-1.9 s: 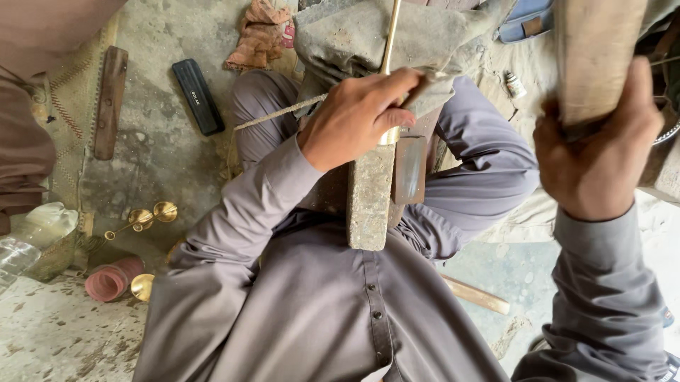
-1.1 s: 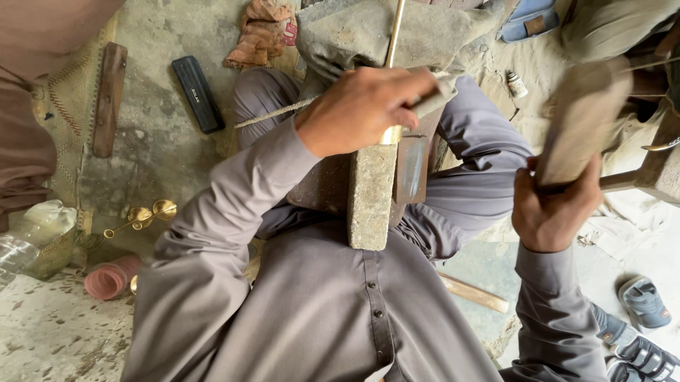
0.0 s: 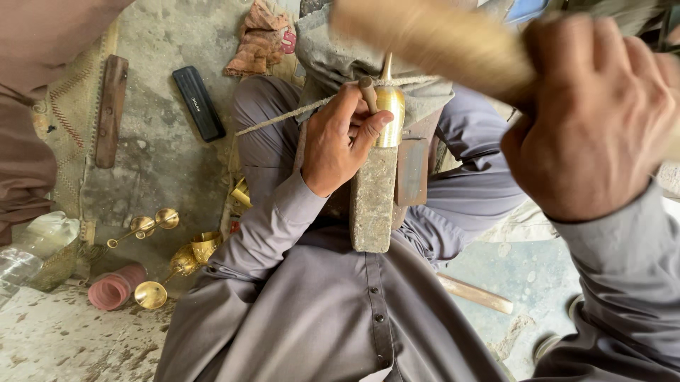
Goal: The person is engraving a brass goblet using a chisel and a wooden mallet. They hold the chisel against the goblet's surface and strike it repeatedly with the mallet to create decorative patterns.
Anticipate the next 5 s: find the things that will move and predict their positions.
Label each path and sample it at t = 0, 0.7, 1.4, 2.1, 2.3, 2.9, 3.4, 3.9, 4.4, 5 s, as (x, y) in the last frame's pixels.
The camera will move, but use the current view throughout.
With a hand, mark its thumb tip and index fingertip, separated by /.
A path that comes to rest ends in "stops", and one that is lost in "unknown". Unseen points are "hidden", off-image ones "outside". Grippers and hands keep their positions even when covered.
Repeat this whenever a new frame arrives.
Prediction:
wooden mallet: (499, 64) (524, 88) (567, 105) (586, 90) (549, 108) (526, 130) (498, 164) (501, 169) (557, 112) (531, 157)
small engraving chisel: (370, 98) (370, 103) (369, 101) (344, 84) (378, 67) (437, 101) (438, 124) (435, 131) (424, 105) (426, 109)
left hand: (390, 115)/(371, 106) (389, 120)/(373, 108) (389, 118)/(369, 111) (367, 94)/(346, 75) (395, 91)/(378, 68) (427, 128)/(437, 91) (423, 140)/(442, 112) (414, 132)/(444, 121) (427, 129)/(428, 95) (432, 131)/(418, 108)
right hand: (567, 100)/(544, 74) (575, 121)/(572, 84) (569, 121)/(576, 67) (541, 139)/(562, 119) (498, 157)/(518, 143) (506, 164)/(528, 158) (496, 185)/(512, 177) (496, 188)/(514, 179) (554, 141)/(572, 133) (549, 180)/(558, 166)

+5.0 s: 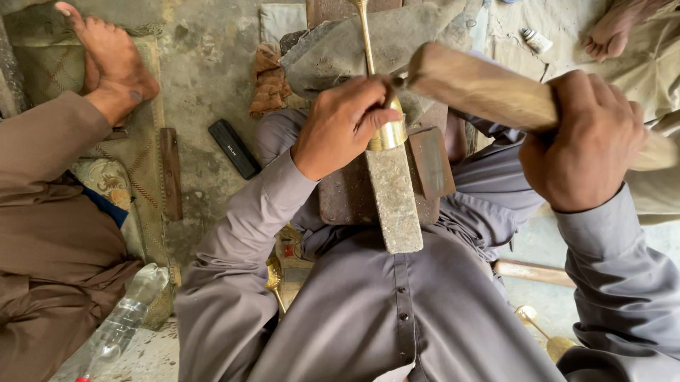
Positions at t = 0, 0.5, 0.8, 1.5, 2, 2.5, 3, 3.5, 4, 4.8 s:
wooden mallet: (526, 106) (547, 72) (541, 114) (528, 202) (503, 155) (568, 103) (533, 116) (537, 125) (488, 50) (376, 51)
small engraving chisel: (390, 95) (398, 97) (422, 115) (422, 159) (360, 118) (385, 100) (404, 103) (399, 107) (326, 119) (332, 120)
left hand: (402, 115)/(384, 97) (409, 123)/(397, 87) (409, 124)/(430, 105) (404, 142)/(422, 145) (376, 125)/(374, 117) (395, 125)/(390, 85) (406, 126)/(406, 81) (399, 120)/(396, 87) (347, 118)/(332, 115) (353, 124)/(335, 123)
right hand: (557, 124)/(558, 106) (550, 109)/(563, 92) (520, 144)/(540, 133) (490, 168)/(515, 164) (493, 169)/(523, 150) (513, 168)/(552, 124) (556, 146)/(571, 98) (574, 148)/(565, 102) (570, 107)/(542, 39) (488, 34)/outside

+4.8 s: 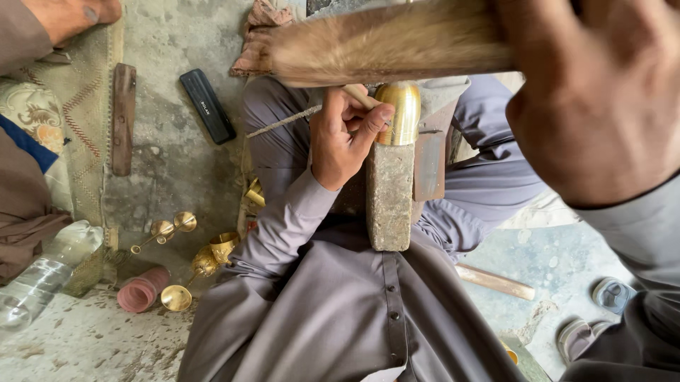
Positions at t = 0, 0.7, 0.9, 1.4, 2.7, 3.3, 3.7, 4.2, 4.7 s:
wooden mallet: (467, 40) (631, 71) (592, 84) (519, 46) (409, 84) (595, 92) (533, 107) (619, 119) (609, 139)
small engraving chisel: (363, 99) (416, 95) (421, 107) (395, 85) (346, 118) (412, 96) (412, 108) (364, 79) (428, 90)
left hand: (386, 109)/(365, 103) (420, 123)/(424, 78) (421, 127)/(430, 86) (406, 114)/(393, 88) (371, 121)/(363, 118) (413, 124)/(414, 85) (418, 127)/(419, 90) (387, 101)/(381, 75) (439, 116)/(435, 80)
right hand: (593, 58)/outside (626, 140)/(642, 96) (624, 132)/(650, 85) (598, 75)/(588, 20) (491, 84)/(459, 26) (604, 140)/(634, 83) (589, 132)/(598, 82) (552, 162)/(589, 153) (529, 179)/(579, 140)

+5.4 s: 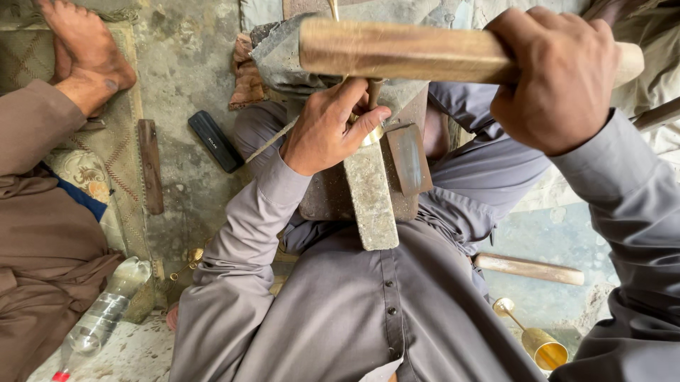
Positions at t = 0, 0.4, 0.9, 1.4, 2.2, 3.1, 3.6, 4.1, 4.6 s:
wooden mallet: (462, 56) (447, 46) (462, 54) (488, 33) (477, 27) (439, 43) (484, 33) (466, 31) (500, 42)
small engraving chisel: (374, 94) (377, 93) (377, 97) (376, 92) (373, 92) (366, 94) (366, 94) (367, 92) (342, 74)
left hand: (387, 114)/(374, 89) (390, 114)/(375, 91) (391, 116)/(376, 95) (389, 113)/(381, 79) (386, 115)/(378, 85) (381, 112)/(374, 85) (380, 113)/(374, 78) (382, 112)/(376, 83) (360, 93)/(350, 75)
right hand: (504, 73)/(497, 55) (502, 72)/(495, 42) (497, 78)/(493, 48) (511, 72)/(499, 43) (520, 63)/(500, 37) (524, 67)/(513, 43) (524, 68)/(514, 51) (538, 69)/(527, 54) (507, 85)/(546, 72)

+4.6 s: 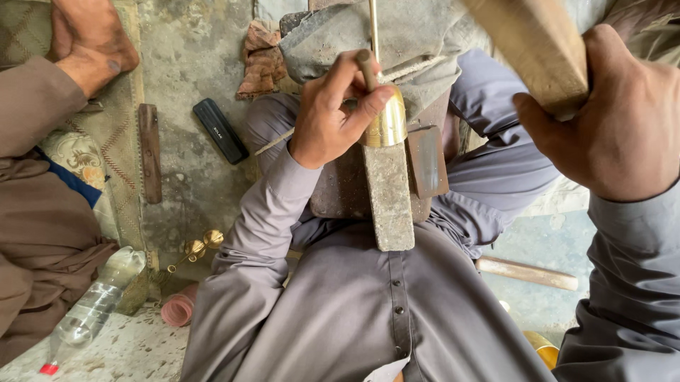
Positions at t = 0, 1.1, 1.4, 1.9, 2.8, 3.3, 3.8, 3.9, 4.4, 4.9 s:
wooden mallet: (537, 53) (525, 34) (508, 33) (531, 34) (562, 25) (479, 31) (478, 65) (481, 67) (491, 77) (476, 48)
small engraving chisel: (370, 74) (386, 87) (385, 87) (385, 87) (393, 77) (394, 82) (381, 91) (379, 90) (399, 104) (397, 99)
left hand: (387, 95)/(378, 75) (401, 107)/(393, 83) (400, 108)/(394, 81) (401, 109)/(396, 83) (406, 101)/(403, 75) (408, 105)/(399, 82) (399, 102)/(392, 82) (399, 102)/(390, 84) (411, 120)/(405, 97) (409, 119)/(405, 92)
right hand: (539, 97)/(581, 86) (541, 56)/(518, 21) (522, 62)/(513, 34) (516, 57)/(507, 23) (545, 53)/(541, 32) (555, 66)/(539, 34) (552, 81)/(557, 66) (539, 97)/(560, 80) (526, 97)/(537, 70) (517, 88)/(522, 58)

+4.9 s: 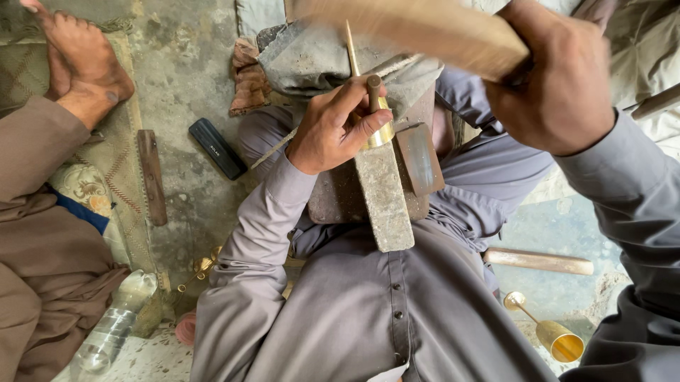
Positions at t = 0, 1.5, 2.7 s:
wooden mallet: (452, 37) (478, 36) (427, 188)
small engraving chisel: (374, 97) (370, 93) (242, 174)
left hand: (388, 115)/(382, 89) (386, 114)/(383, 85) (255, 169)/(242, 164)
right hand: (490, 73)/(490, 42) (494, 67)/(492, 31) (472, 246)/(477, 240)

